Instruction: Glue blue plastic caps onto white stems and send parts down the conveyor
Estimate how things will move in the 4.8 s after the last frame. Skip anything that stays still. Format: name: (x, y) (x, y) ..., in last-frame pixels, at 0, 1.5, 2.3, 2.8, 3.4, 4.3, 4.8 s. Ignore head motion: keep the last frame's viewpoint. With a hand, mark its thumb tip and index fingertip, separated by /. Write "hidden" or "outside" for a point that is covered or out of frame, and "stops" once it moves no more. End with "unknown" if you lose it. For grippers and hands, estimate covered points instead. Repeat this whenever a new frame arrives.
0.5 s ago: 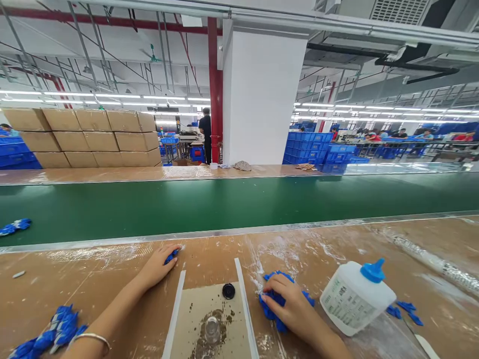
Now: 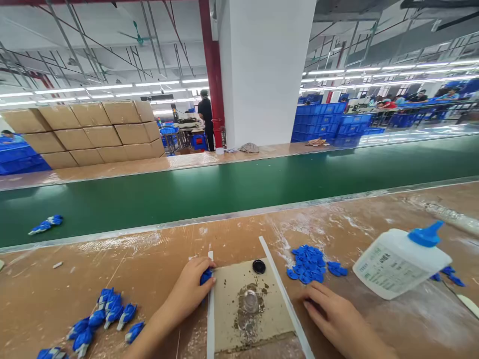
blue and white plastic stem part: hidden (228, 299) (232, 302) (237, 318) (218, 288) (230, 329) (228, 322)
blue plastic cap: hidden (252, 310) (255, 315) (240, 321) (233, 327) (222, 338) (220, 321)
small bunch of blue and white stem parts: (206, 275) (191, 288) stops
left hand: (211, 276)/(217, 270) (212, 303)/(218, 309) (220, 313)/(229, 302) (221, 327)/(227, 298) (217, 303)/(209, 291) (221, 339)/(217, 343) (222, 329)/(217, 339)
right hand: (307, 298)/(298, 304) (260, 314)/(248, 291) (260, 324)/(259, 299) (242, 335)/(252, 306) (278, 300)/(276, 286) (235, 336)/(227, 344) (232, 323)/(227, 327)

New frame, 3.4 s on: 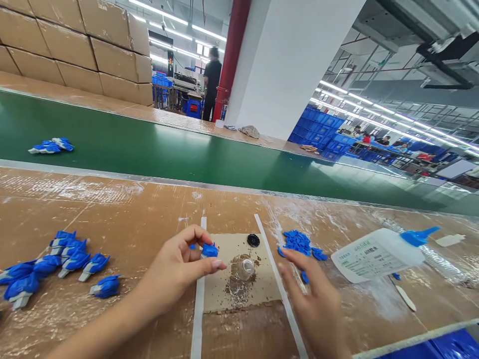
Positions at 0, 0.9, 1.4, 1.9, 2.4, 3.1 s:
blue and white plastic stem part: (210, 251) (223, 292) (221, 284) (160, 288) (78, 293) (78, 293)
blue plastic cap: (236, 289) (225, 299) (224, 282) hidden hidden hidden
blue and white plastic stem part: (176, 270) (176, 270) (176, 270) (176, 270) (193, 273) (219, 279)
blue plastic cap: hidden hidden hidden hidden (282, 260) (250, 270)
left hand: (226, 263)/(210, 250) (223, 300)/(222, 303) (224, 290)/(220, 300) (138, 286)/(146, 295) (168, 283)/(189, 272) (226, 272)/(224, 271)
right hand: (280, 269)/(279, 256) (240, 298)/(232, 305) (240, 285)/(235, 289) (283, 253)/(276, 249) (283, 262)/(276, 258) (257, 275)/(249, 259)

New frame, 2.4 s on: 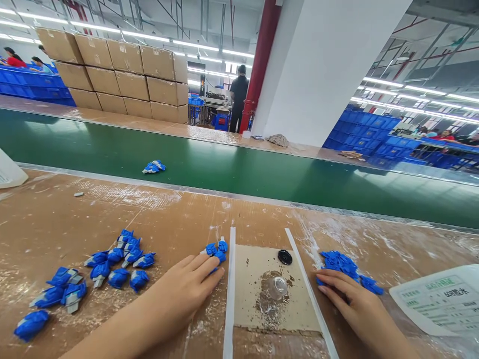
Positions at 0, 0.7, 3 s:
blue and white plastic stem part: (227, 278) (252, 288) hidden
blue plastic cap: (320, 280) (284, 286) hidden
pile of capped blue and white parts: (97, 269) (97, 269) outside
left hand: (204, 283)/(222, 277) (259, 282)/(256, 282) (50, 317)/(54, 298)
right hand: (322, 283)/(313, 277) (292, 292)/(282, 273) unknown

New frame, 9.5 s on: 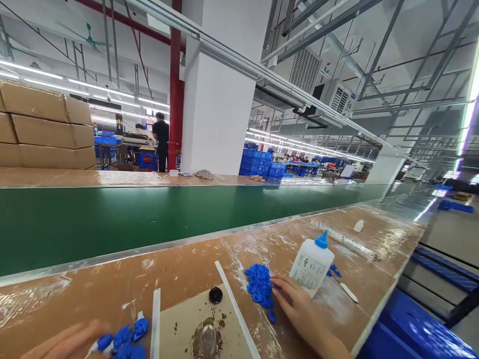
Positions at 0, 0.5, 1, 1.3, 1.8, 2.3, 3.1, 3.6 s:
pile of blue plastic caps: (260, 285) (264, 300) (270, 311) (269, 312) (266, 307) stops
blue and white plastic stem part: hidden (140, 335) (140, 335) (141, 343) (141, 354) (164, 332) outside outside
blue plastic cap: hidden hidden hidden hidden (213, 351) (212, 351) outside hidden
right hand: (274, 291)/(269, 283) (265, 298)/(256, 284) (269, 302)/(261, 303) (269, 301)/(263, 304) (221, 357)/(205, 338) (220, 358)/(204, 335) outside/(211, 357) outside

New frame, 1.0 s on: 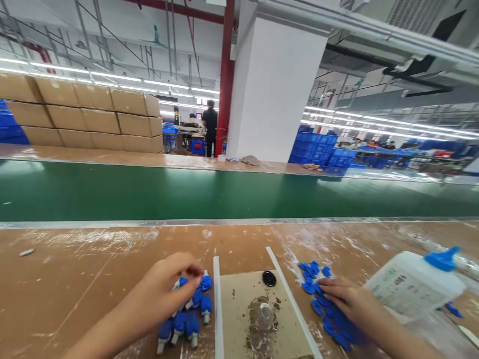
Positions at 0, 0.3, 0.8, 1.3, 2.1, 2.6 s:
blue and white plastic stem part: (206, 281) (206, 285) (206, 292) (225, 284) (260, 358) (248, 346)
blue plastic cap: hidden hidden (272, 316) (269, 315) (271, 348) hidden
right hand: (325, 293)/(314, 291) (325, 292)/(316, 293) (281, 324)/(264, 302) (275, 323)/(261, 299) outside/(270, 319) outside/(262, 328)

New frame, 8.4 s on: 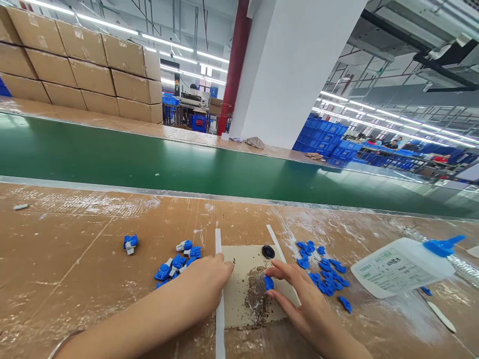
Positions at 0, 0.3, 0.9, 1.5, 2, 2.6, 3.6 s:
blue and white plastic stem part: hidden (238, 274) (272, 299) (248, 270) hidden hidden hidden
blue plastic cap: (269, 283) (266, 287) (285, 296) hidden hidden hidden hidden
blue and white plastic stem part: (185, 245) (185, 245) (185, 245) (185, 245) (185, 245) (188, 243) (192, 229)
blue plastic cap: (345, 303) (345, 303) (345, 303) (345, 303) (316, 291) (309, 306) (307, 310)
left hand: (208, 280)/(224, 283) (235, 282)/(246, 263) (286, 316)/(274, 274) (258, 276)/(257, 251) (143, 222)/(145, 230) (180, 245)/(194, 248) (189, 228)/(198, 229)
right hand: (273, 286)/(268, 260) (272, 291)/(271, 266) (293, 307)/(296, 274) (290, 310)/(290, 284) (320, 295)/(313, 289) (315, 297)/(308, 292) (319, 320)/(299, 300)

